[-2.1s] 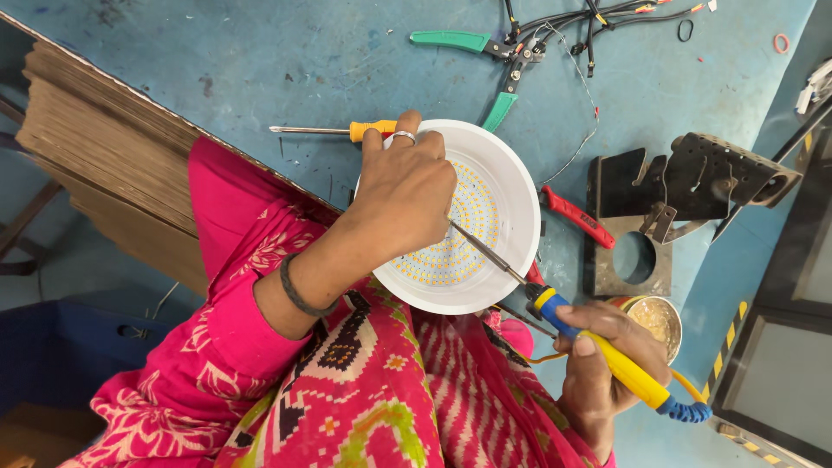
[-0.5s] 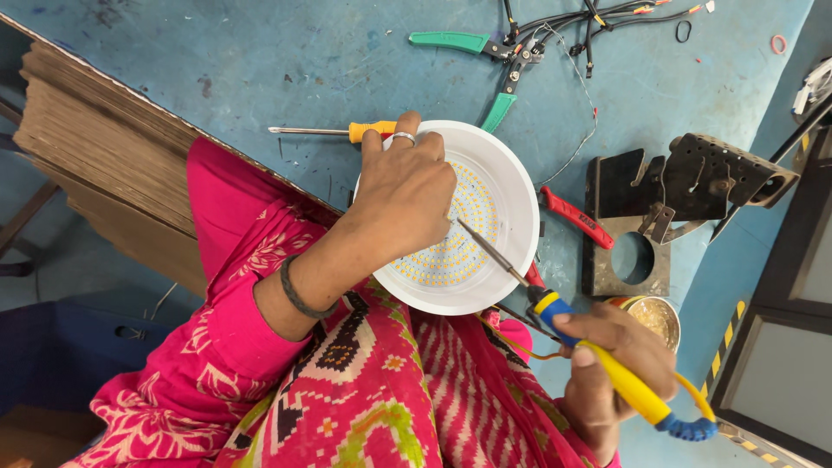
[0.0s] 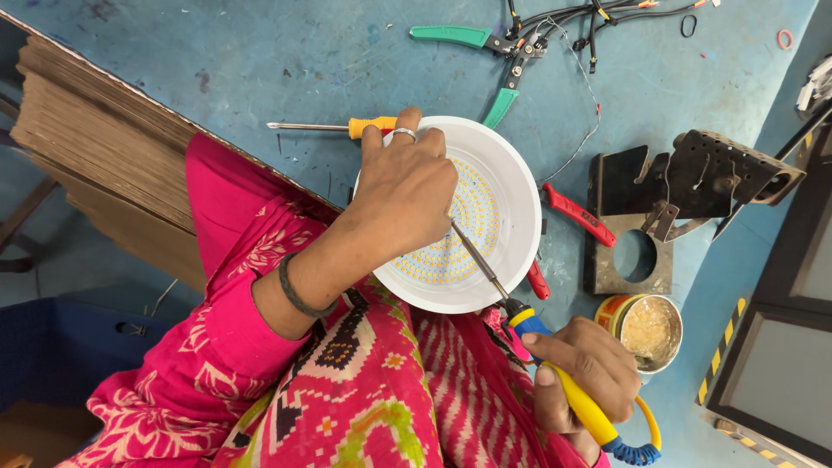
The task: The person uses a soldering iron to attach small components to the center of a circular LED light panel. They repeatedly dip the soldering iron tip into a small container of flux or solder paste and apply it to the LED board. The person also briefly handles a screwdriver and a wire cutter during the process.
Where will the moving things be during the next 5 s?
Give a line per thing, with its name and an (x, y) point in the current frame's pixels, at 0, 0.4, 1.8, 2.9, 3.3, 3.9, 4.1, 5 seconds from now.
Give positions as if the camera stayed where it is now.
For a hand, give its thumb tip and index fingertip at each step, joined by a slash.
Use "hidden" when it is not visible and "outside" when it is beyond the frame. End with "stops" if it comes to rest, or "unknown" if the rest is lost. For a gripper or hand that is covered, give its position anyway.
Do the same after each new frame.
yellow and blue soldering iron: (533, 333) (525, 333) (542, 344) (549, 337) (573, 330) (583, 339) (537, 305) (513, 256)
round white LED light panel: (447, 214) (447, 213) (445, 215) (444, 215) (445, 215) (434, 223) (432, 229) (441, 223)
left hand: (424, 207)/(425, 191) (425, 205)/(426, 190) (426, 218)/(427, 203) (425, 213)/(424, 199) (426, 214)/(428, 204) (399, 237)/(419, 227) (417, 245)/(416, 241) (418, 210)/(419, 196)
right hand: (537, 360)/(537, 336) (525, 361)/(527, 337) (546, 380)/(543, 354) (563, 370)/(557, 342) (593, 372)/(582, 339) (587, 394)/(597, 354) (511, 368)/(531, 327) (474, 281)/(497, 261)

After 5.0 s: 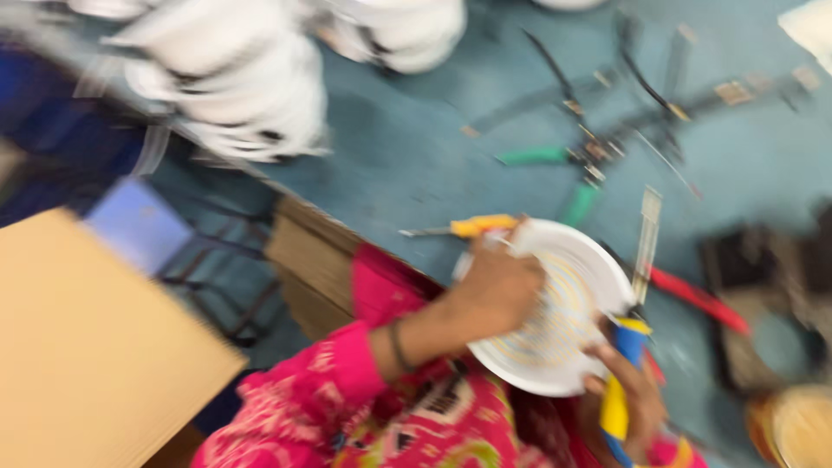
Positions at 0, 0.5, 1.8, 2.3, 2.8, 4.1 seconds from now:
yellow and blue soldering iron: (629, 341) (656, 299) (649, 317) (651, 322) (777, 457) outside
round white LED light panel: (546, 307) (560, 291) (553, 301) (555, 303) (533, 315) (528, 317)
round tin of solder flux: (798, 432) (798, 432) (798, 432) (798, 432) (798, 432) (698, 404)
left hand: (523, 296)/(524, 284) (533, 298)/(530, 287) (532, 317)/(541, 314) (545, 311)/(549, 293) (515, 317)/(522, 315) (517, 321)/(519, 312)
right hand: (588, 367)/(610, 346) (602, 320)/(629, 291) (609, 339)/(630, 318) (607, 345)/(629, 324) outside/(734, 457) (643, 444)/outside

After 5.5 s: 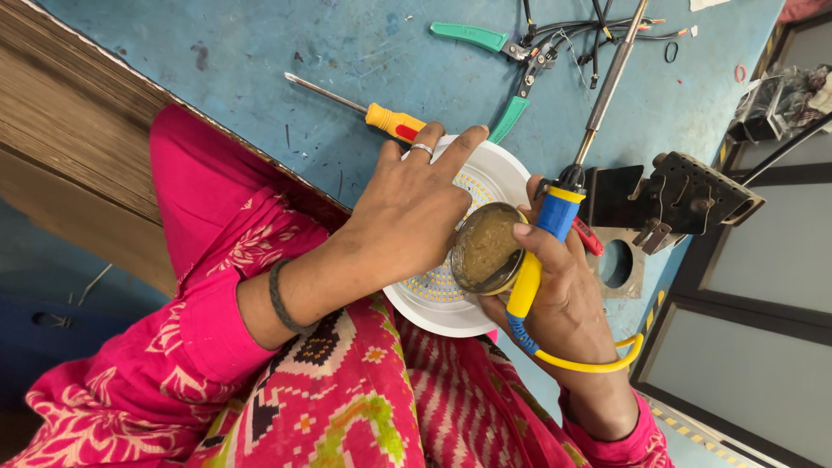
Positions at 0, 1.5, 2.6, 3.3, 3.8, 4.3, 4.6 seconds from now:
yellow and blue soldering iron: (559, 212) (699, 394) (574, 385) (573, 372) (616, 372) (573, 332) (564, 328)
round white LED light panel: (455, 237) (453, 238) (437, 238) (439, 238) (444, 240) (453, 235) (455, 236)
round tin of solder flux: (490, 248) (625, 340) (620, 332) stops
left hand: (448, 225)/(443, 213) (439, 226)/(439, 223) (430, 237)/(431, 233) (430, 241)/(430, 234) (434, 239)/(434, 232) (442, 227)/(444, 216) (440, 226)/(443, 212)
right hand: (475, 289)/(522, 231) (586, 339)/(670, 378) (591, 411)/(585, 386) (600, 403)/(592, 376) (640, 378)/(621, 375) (608, 359)/(586, 334) (599, 352)/(576, 331)

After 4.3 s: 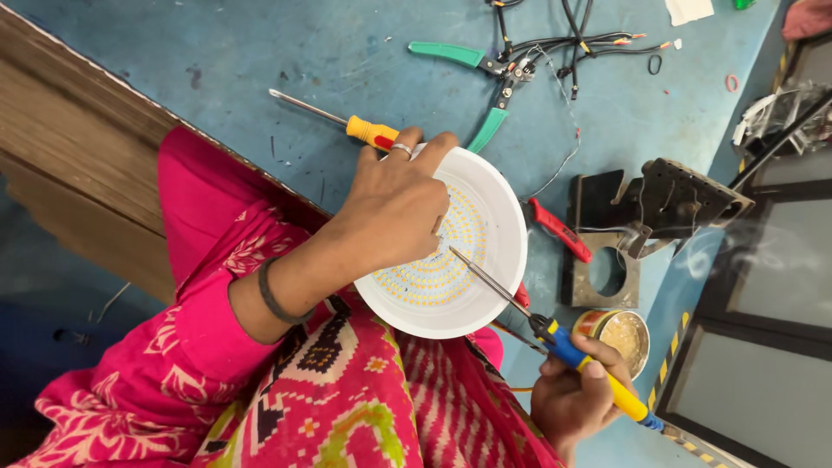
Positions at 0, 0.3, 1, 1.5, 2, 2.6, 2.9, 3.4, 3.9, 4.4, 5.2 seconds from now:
yellow and blue soldering iron: (564, 343) (554, 339) (536, 343) (591, 342) (589, 378) (562, 342) (563, 357) (533, 371) (525, 364) (532, 367) (517, 368)
yellow-handled screwdriver: (355, 126) (355, 126) (355, 126) (355, 126) (355, 126) (348, 159) (355, 168) stops
right hand: (601, 371)/(579, 345) (590, 363)/(567, 342) (562, 367)/(551, 346) (639, 357)/(604, 337) (621, 410)/(622, 392) (591, 367)/(544, 341) (599, 380)/(563, 356) (563, 392)/(562, 386) (550, 387)/(561, 384) (556, 389)/(569, 387) (533, 388)/(555, 395)

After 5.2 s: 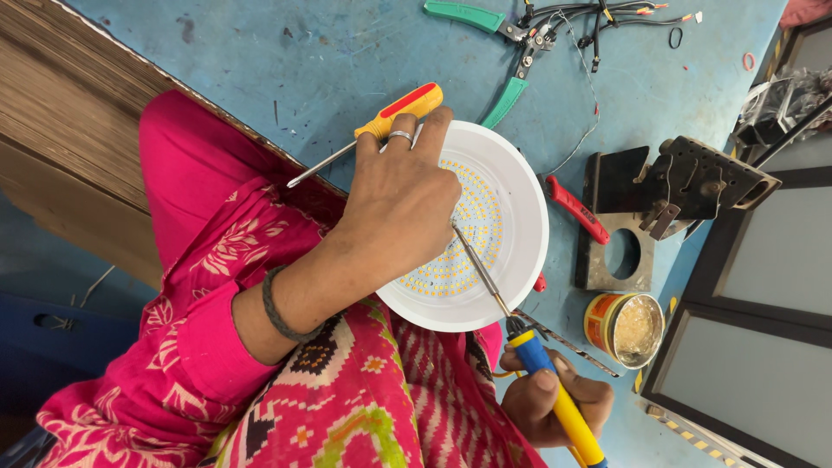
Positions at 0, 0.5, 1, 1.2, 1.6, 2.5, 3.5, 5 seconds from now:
yellow and blue soldering iron: (532, 352) (527, 355) (528, 358) (521, 357) (515, 359) (605, 353) (586, 328) (579, 330)
left hand: (429, 213)/(427, 200) (428, 212)/(426, 201) (428, 212)/(426, 200) (428, 215)/(427, 201) (430, 215)/(429, 201) (443, 209)/(453, 203) (449, 192)/(458, 185) (450, 192)/(456, 186)
right hand: (552, 373)/(570, 379) (538, 368)/(562, 379) (545, 373)/(565, 383) (534, 370)/(555, 380) (531, 377)/(546, 381) (636, 358)/(610, 357) (617, 338)/(603, 329) (596, 345)/(600, 325)

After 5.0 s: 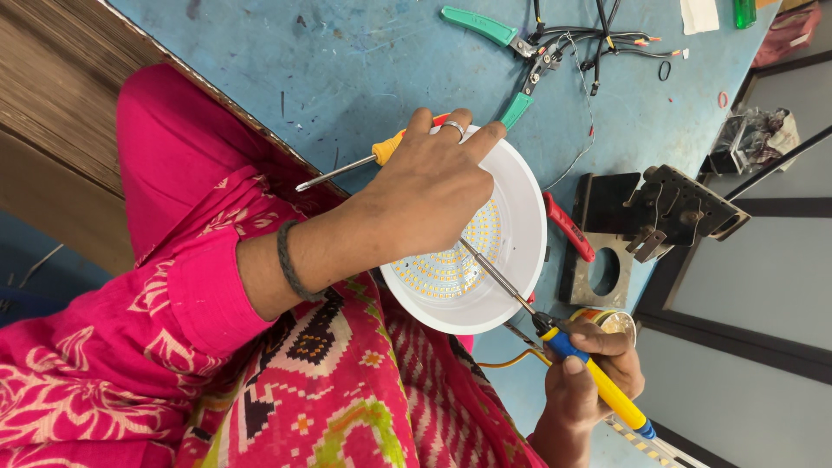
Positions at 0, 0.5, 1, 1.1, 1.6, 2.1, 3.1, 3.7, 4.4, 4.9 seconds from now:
yellow and blue soldering iron: (562, 343) (557, 346) (560, 348) (557, 347) (547, 350) (568, 344) (551, 352) (542, 368) (531, 363) (530, 363)
left hand: (449, 201)/(455, 196) (449, 203)/(456, 197) (445, 207)/(453, 198) (448, 205)/(455, 196) (452, 201)/(456, 196) (450, 203)/(457, 195) (453, 203)/(458, 197) (447, 210)/(454, 198) stops
right hand: (577, 359)/(580, 339) (571, 357)/(573, 346) (576, 359)/(578, 350) (574, 359)/(578, 348) (559, 363)/(570, 355) (597, 354)/(586, 350) (577, 365)/(575, 360) (564, 389)/(566, 378) (542, 377)/(554, 369) (537, 372)/(548, 370)

